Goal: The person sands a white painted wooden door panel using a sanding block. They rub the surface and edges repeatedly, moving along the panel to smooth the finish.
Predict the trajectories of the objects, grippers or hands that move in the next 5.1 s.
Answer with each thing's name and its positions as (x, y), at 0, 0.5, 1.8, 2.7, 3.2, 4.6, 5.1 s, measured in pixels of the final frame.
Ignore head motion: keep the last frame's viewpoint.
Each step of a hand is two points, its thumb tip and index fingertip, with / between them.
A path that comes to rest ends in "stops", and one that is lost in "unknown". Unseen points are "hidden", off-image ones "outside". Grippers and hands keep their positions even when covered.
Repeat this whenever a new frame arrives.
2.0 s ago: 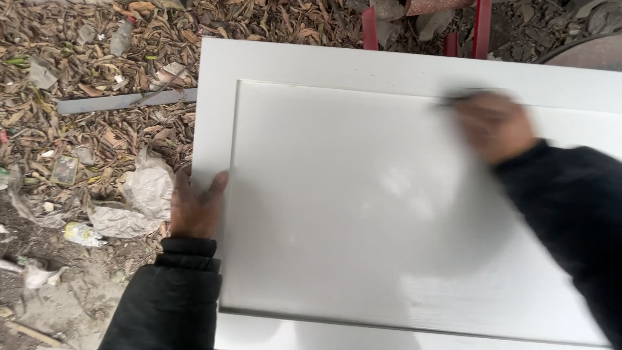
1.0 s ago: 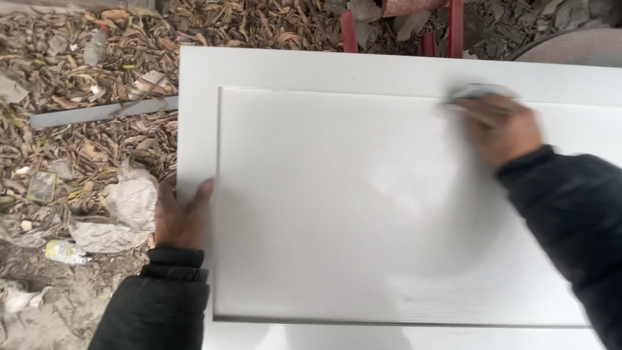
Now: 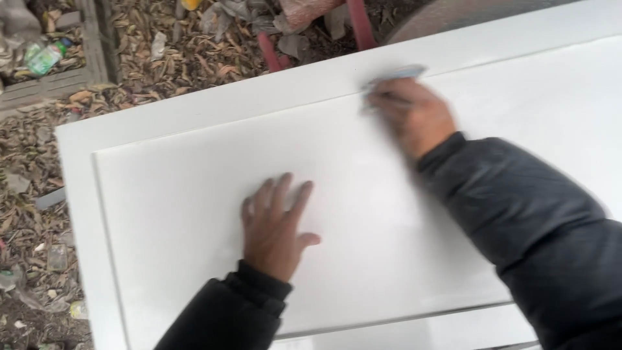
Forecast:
folded sandpaper sheet, reddish with blue-printed back: (391, 86) (467, 68) (583, 52) (575, 135) (535, 321) outside outside
left hand: (314, 240)/(309, 184) (397, 211)/(370, 148) (356, 221)/(330, 158) (377, 212)/(362, 150) (474, 341)/(440, 287) outside outside
right hand: (390, 106)/(375, 86) (455, 88)/(445, 79) (585, 57)/(584, 46) (584, 168)/(572, 154) (553, 334)/(528, 328) outside outside

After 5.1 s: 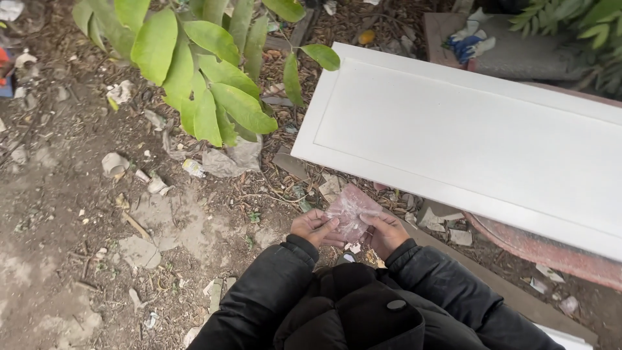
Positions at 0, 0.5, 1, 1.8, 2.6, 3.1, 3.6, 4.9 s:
folded sandpaper sheet, reddish with blue-printed back: (352, 212) (361, 196) (387, 156) (363, 102) (306, 136) (315, 100) (304, 117) (297, 147)
left hand: (337, 218)/(328, 220) (341, 204)/(339, 206) (366, 150)/(367, 153) (317, 177)/(303, 183) (325, 174)/(320, 179) (328, 174)/(322, 178) (328, 167)/(320, 169) (325, 165)/(298, 167)
right hand: (361, 215)/(363, 217) (368, 196)/(364, 197) (394, 159)/(389, 163) (370, 102)/(372, 104) (318, 141)/(307, 144) (326, 112)/(314, 105) (319, 125)/(306, 121) (311, 150)/(299, 152)

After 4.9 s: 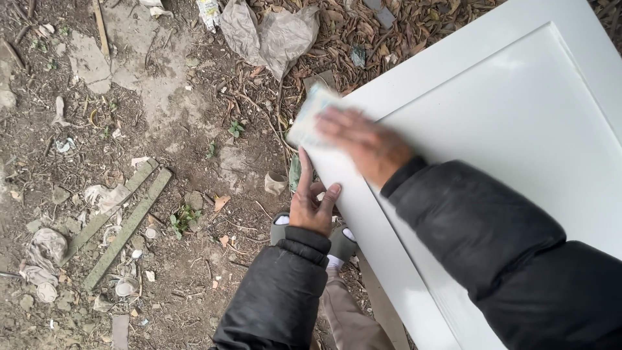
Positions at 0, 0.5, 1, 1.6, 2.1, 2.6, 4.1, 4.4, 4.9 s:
folded sandpaper sheet, reddish with blue-printed back: (317, 119) (389, 64) (339, 112) (363, 90) (393, 74) (470, 52) outside outside (474, 12)
left hand: (334, 182)/(296, 149) (339, 186)/(314, 167) (339, 190)/(304, 158) (335, 190)/(299, 155) (345, 187)/(316, 153) (342, 192)/(327, 188) (342, 148)/(305, 138) (344, 147)/(307, 135) (348, 147)/(308, 136)
right hand: (336, 142)/(312, 129) (414, 107)/(385, 74) (380, 129)/(340, 124) (384, 128)/(362, 108) (426, 115)/(396, 88) (457, 93)/(464, 59) (553, 44)/outside (538, 52)/(524, 3) (482, 60)/(469, 24)

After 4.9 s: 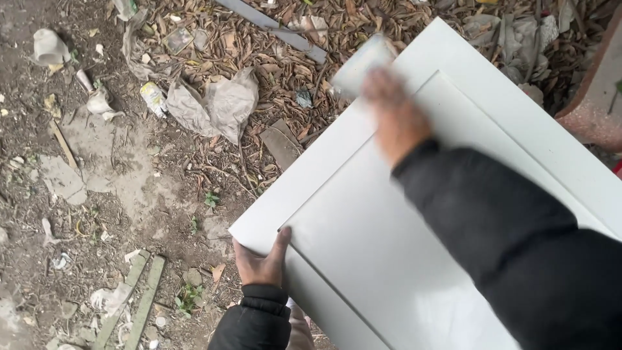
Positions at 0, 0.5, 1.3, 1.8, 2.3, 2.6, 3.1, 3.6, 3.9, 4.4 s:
folded sandpaper sheet, reddish with blue-printed back: (364, 68) (307, 139) (259, 216) (289, 253) (259, 195) (255, 200) (245, 206) (258, 199) (238, 198) (291, 213)
left hand: (286, 231)/(252, 223) (210, 263)/(251, 230) (180, 234)/(231, 210) (231, 245)/(233, 212) (257, 223)/(276, 210) (244, 237)/(269, 217) (222, 256)/(269, 221) (253, 236)/(279, 214) (259, 231)/(268, 203) (260, 244)/(277, 220)
right hand: (389, 107)/(364, 79) (338, 164)/(313, 148) (279, 252)/(260, 228) (300, 281)/(285, 256) outside/(384, 326) outside/(391, 334) outside/(388, 336) outside/(385, 339) outside/(385, 338) outside/(387, 342)

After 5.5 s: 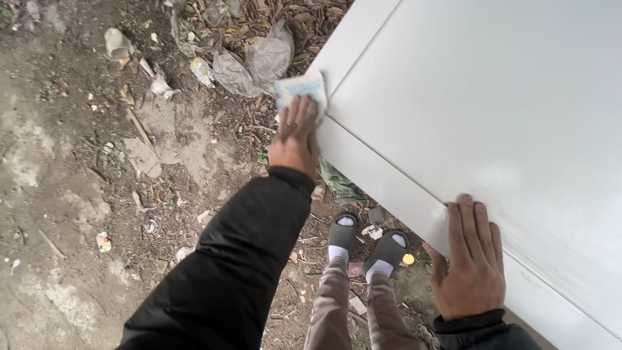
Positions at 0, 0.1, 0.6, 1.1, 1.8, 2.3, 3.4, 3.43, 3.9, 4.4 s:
folded sandpaper sheet, reddish with blue-printed back: (300, 96) (332, 107) (308, 84) (317, 117) (312, 79) (315, 119) (301, 84) (293, 77) (377, 148) (408, 176)
left hand: (314, 133)/(323, 105) (316, 141)/(336, 109) (303, 126)/(324, 102) (314, 144)/(327, 123) (301, 128)/(327, 99) (299, 152)/(328, 116) (293, 134)/(318, 103) (289, 128)/(312, 94) (341, 167)/(369, 148) (361, 197)/(395, 193)
right hand: (432, 243)/(455, 203) (428, 240)/(454, 202) (425, 239)/(453, 201) (423, 236)/(451, 199) (426, 235)/(452, 197) (426, 235)/(452, 195) (431, 230)/(457, 192) (431, 230)/(457, 192) (425, 226)/(459, 192) (430, 278)/(461, 256)

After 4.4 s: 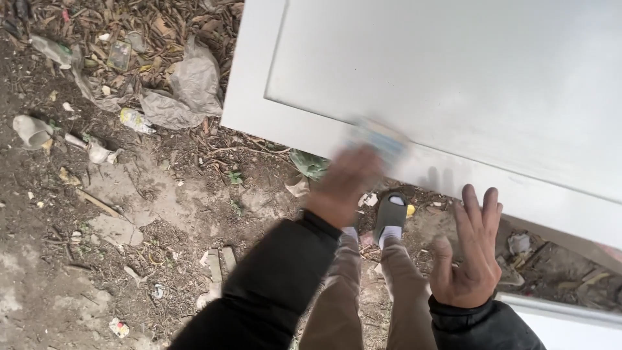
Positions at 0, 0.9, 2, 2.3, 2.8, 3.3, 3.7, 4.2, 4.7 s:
folded sandpaper sheet, reddish with blue-printed back: (377, 144) (412, 145) outside outside outside outside outside outside outside
left hand: (343, 182)/(373, 165) (408, 189)/(426, 163) outside/(610, 284) outside outside/(597, 275) unknown
right hand: (438, 237)/(456, 204) (473, 307)/(468, 284) outside outside outside outside outside outside outside

